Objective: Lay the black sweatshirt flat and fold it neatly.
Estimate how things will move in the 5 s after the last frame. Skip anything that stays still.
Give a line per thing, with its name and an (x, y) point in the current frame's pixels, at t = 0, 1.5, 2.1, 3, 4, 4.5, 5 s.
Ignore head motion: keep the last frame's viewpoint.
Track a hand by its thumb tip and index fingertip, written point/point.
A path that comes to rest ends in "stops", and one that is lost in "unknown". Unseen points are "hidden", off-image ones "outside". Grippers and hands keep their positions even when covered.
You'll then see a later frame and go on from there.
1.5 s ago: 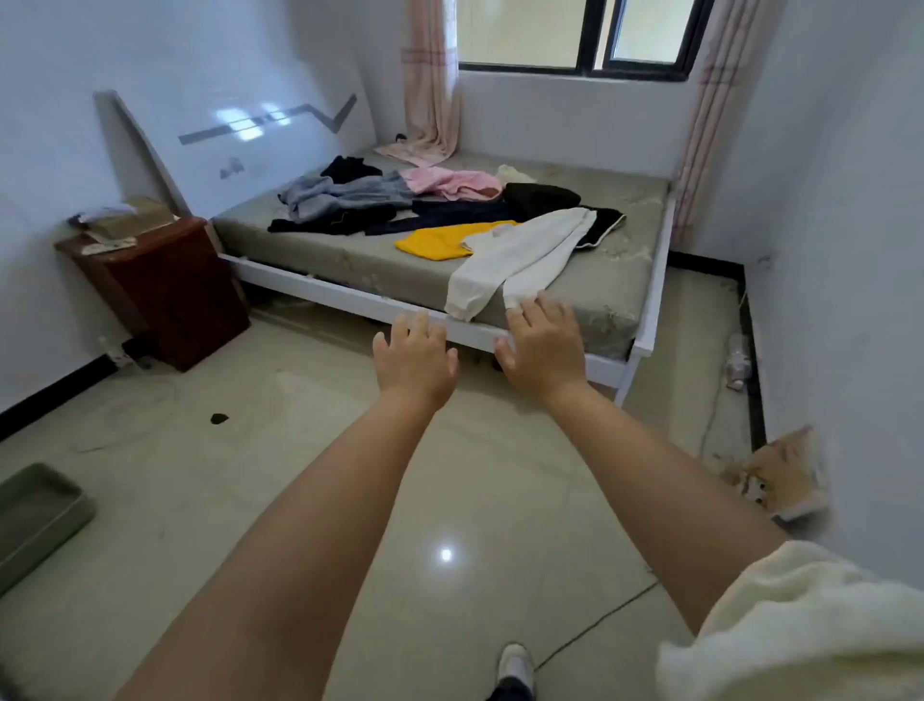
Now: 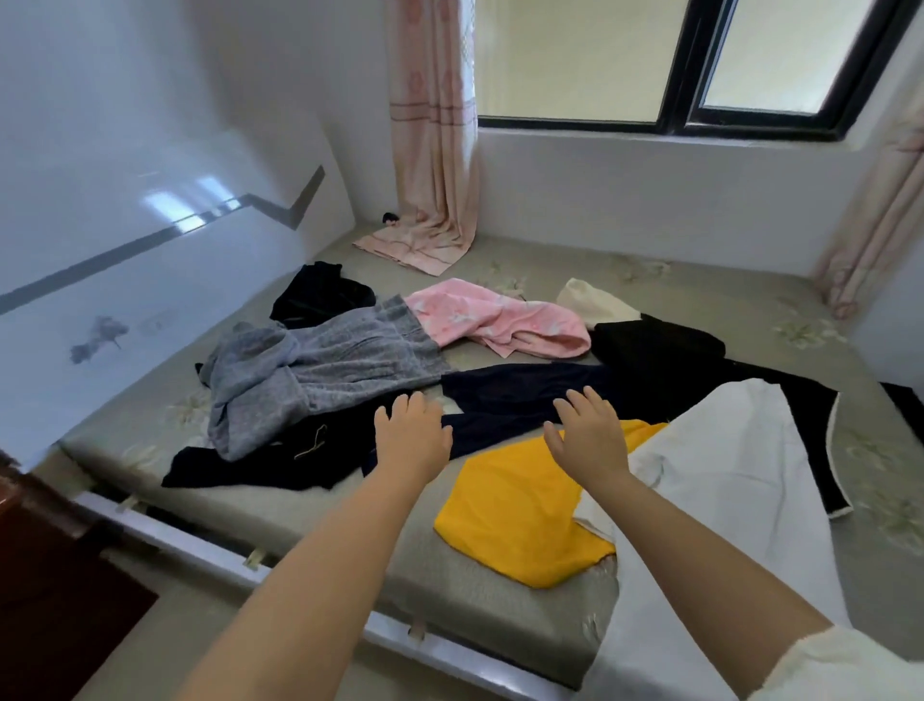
black hooded sweatshirt with cream hood: (671, 361) (671, 361) (671, 361) (671, 361) (676, 424) (645, 430) (648, 427)
white trousers: (722, 520) (722, 520) (704, 502) (725, 581) (697, 601) stops
left hand: (448, 422)/(431, 404) (635, 428)/(613, 414) (640, 413)/(613, 412) (565, 432)/(555, 423) (597, 435)/(599, 436) (519, 448)/(519, 451) (549, 429)/(537, 431)
right hand: (552, 431)/(562, 412) (684, 401)/(690, 390) (696, 382)/(697, 388) (670, 481)/(657, 474) (683, 421)/(688, 416) (605, 385)/(599, 380) (594, 465)/(582, 467)

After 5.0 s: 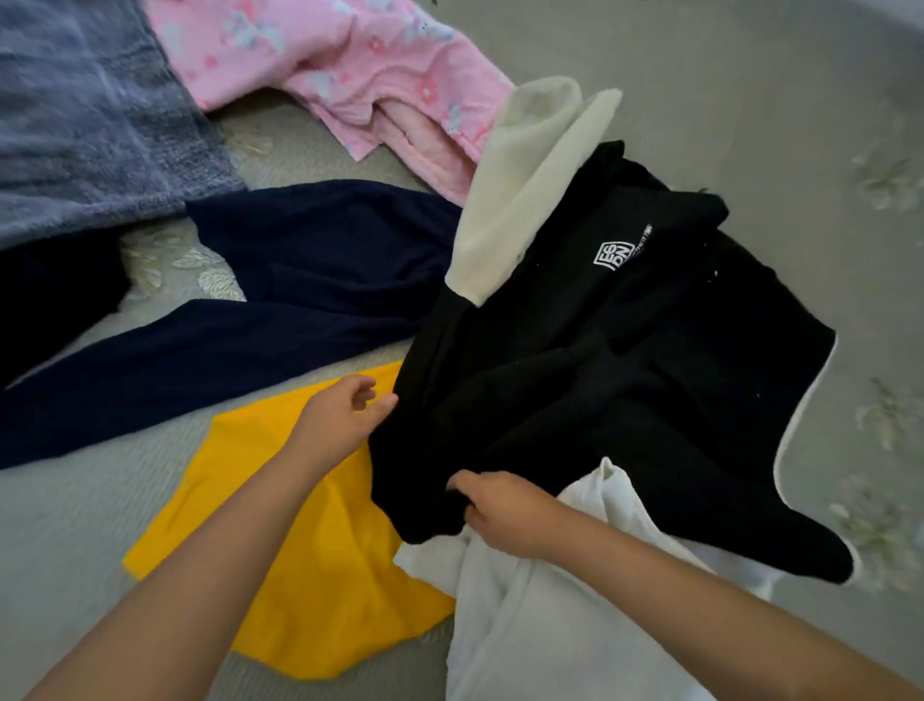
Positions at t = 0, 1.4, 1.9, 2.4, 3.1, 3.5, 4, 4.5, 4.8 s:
black hooded sweatshirt with cream hood: (592, 361) (523, 398) (524, 402) (561, 404) outside hidden outside outside outside
left hand: (392, 392)/(375, 377) (313, 341)/(317, 352) (305, 363)/(317, 366) (301, 397)/(314, 414) unknown
right hand: (458, 502)/(439, 484) (503, 229)/(489, 200) (522, 296)/(525, 295) (632, 246)/(617, 233) unknown

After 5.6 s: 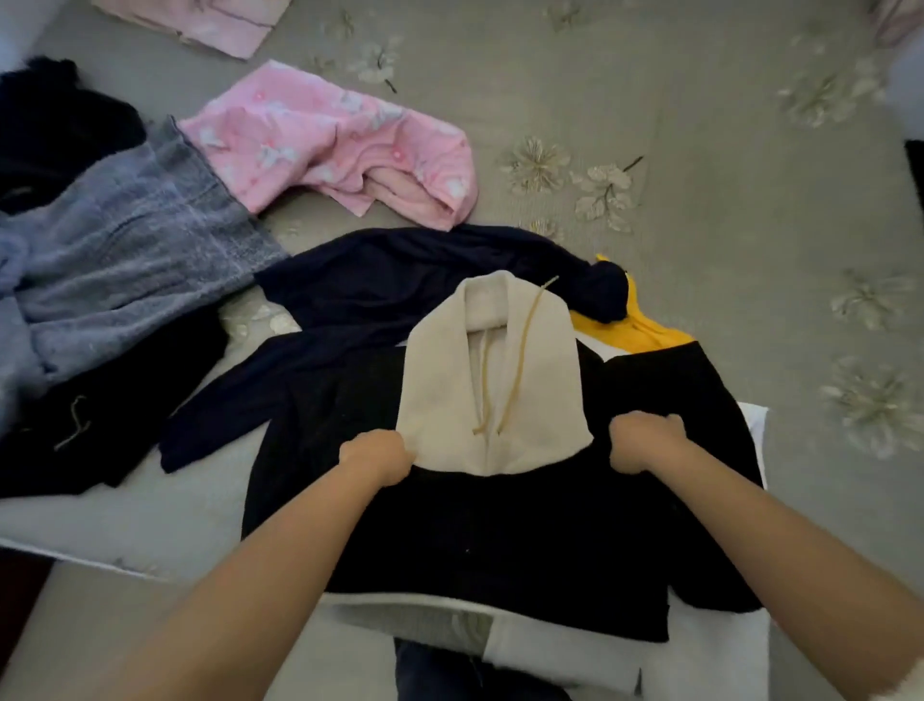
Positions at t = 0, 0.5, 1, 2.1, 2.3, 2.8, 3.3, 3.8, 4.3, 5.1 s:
black hooded sweatshirt with cream hood: (498, 513) (501, 481) (509, 390) (513, 393) (495, 389) (513, 397) (513, 397) (513, 397) (533, 426) (439, 369)
left hand: (405, 447)/(396, 450) (402, 304)/(409, 290) (436, 196)/(420, 165) (525, 393)/(523, 349) (577, 406)/(566, 364) (482, 609)/(491, 514) (431, 621)/(470, 566) (381, 522)/(370, 484) (276, 447)/(265, 438) (177, 396)/(151, 402)
right hand: (620, 455)/(620, 461) (577, 292)/(576, 299) (581, 182)/(599, 172) (818, 265)/(832, 259) (729, 349)/(746, 327) (635, 544)/(659, 506) (630, 640)/(643, 585) (488, 517)/(486, 477) (415, 420)/(413, 383) (318, 396)/(322, 373)

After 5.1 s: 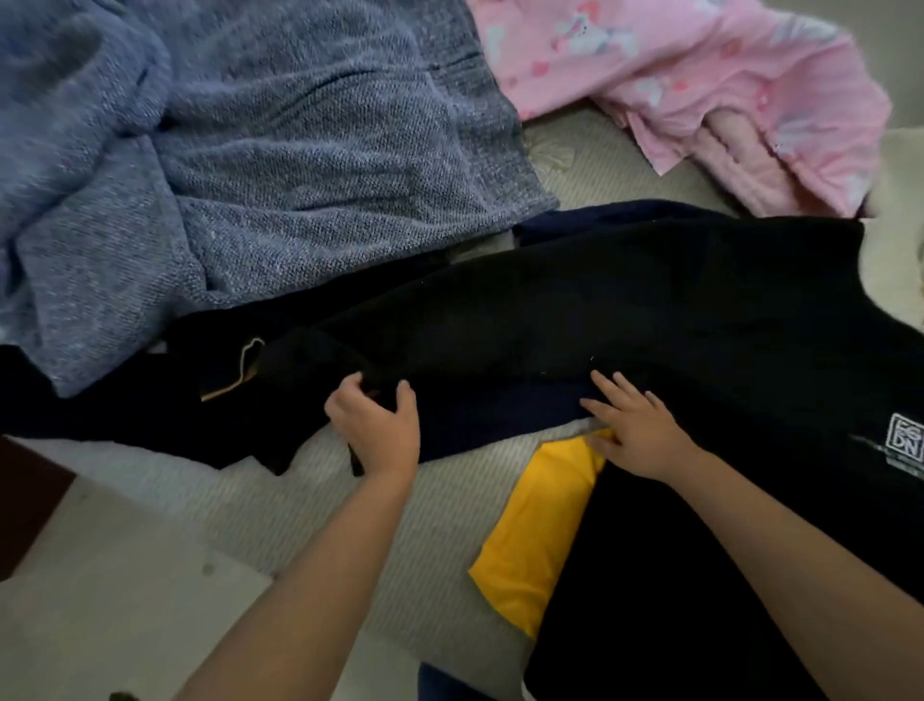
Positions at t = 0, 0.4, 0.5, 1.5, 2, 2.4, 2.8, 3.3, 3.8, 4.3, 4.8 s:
black hooded sweatshirt with cream hood: (780, 463) (815, 480) (872, 521) (845, 533) (832, 509) (832, 509) (832, 509) outside (790, 531) (869, 530) (868, 499)
left hand: (400, 382)/(354, 375) (427, 277)/(408, 267) (563, 232)/(530, 207) (686, 402)/(731, 349) (695, 422)/(713, 369) outside outside outside (782, 488)/(765, 432) (763, 387)/(755, 340) (802, 326)/(807, 334)
right hand: (580, 433)/(573, 394) (662, 413)/(655, 373) (748, 432)/(740, 392) outside outside outside outside outside (877, 532)/(893, 467) outside outside

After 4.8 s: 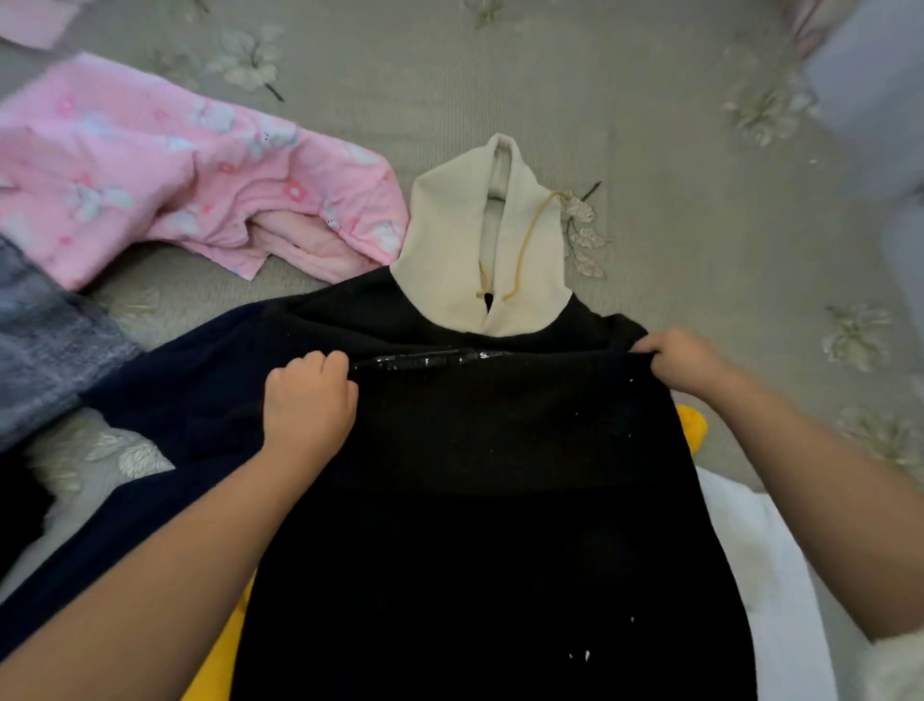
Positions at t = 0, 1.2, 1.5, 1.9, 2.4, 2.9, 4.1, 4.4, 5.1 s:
black hooded sweatshirt with cream hood: (484, 506) (499, 474) (499, 474) (493, 450) (493, 541) (503, 608) (492, 575) stops
left hand: (331, 388)/(328, 396) (453, 398)/(426, 364) (409, 353)/(378, 323) (396, 360)/(364, 324) (350, 369)/(339, 327) (365, 479)/(381, 456) (384, 594)/(365, 543) outside/(462, 634) outside
right hand: (660, 360)/(622, 353) (606, 396)/(642, 364) (597, 337)/(623, 318) (556, 264)/(558, 264) (617, 482)/(613, 463) (498, 656)/(451, 630) (574, 694)/(567, 607) outside/(547, 641) outside

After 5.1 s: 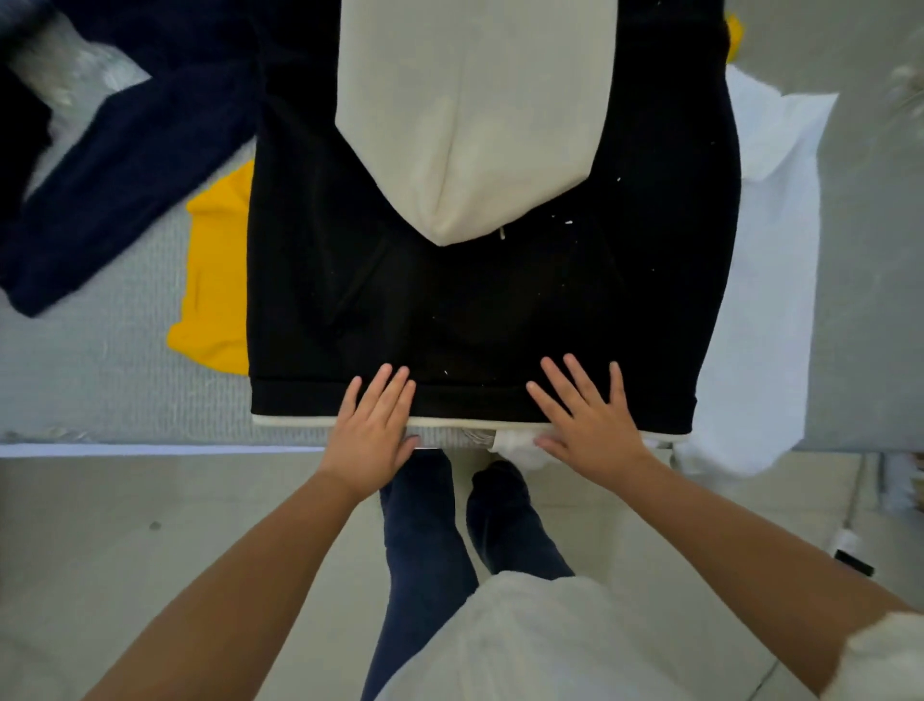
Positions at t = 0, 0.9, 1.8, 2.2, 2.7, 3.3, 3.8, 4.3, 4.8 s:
black hooded sweatshirt with cream hood: (484, 202) (484, 202) (463, 270) (484, 191) (478, 249) (492, 187) (523, 196) (674, 253) (682, 249)
left hand: (403, 460)/(395, 400) (323, 423)/(356, 360) (199, 284)/(219, 280) outside (322, 86)/(323, 60) (332, 114)/(326, 53) (364, 230)/(404, 206) (501, 203)/(587, 179) (526, 180)/(613, 181)
right hand: (551, 462)/(539, 392) (613, 440)/(571, 382) (667, 251)/(662, 263) outside (578, 64)/(582, 59) (461, 341)/(452, 248) (626, 324)/(557, 269) (551, 295)/(631, 287) (511, 326)/(587, 312)

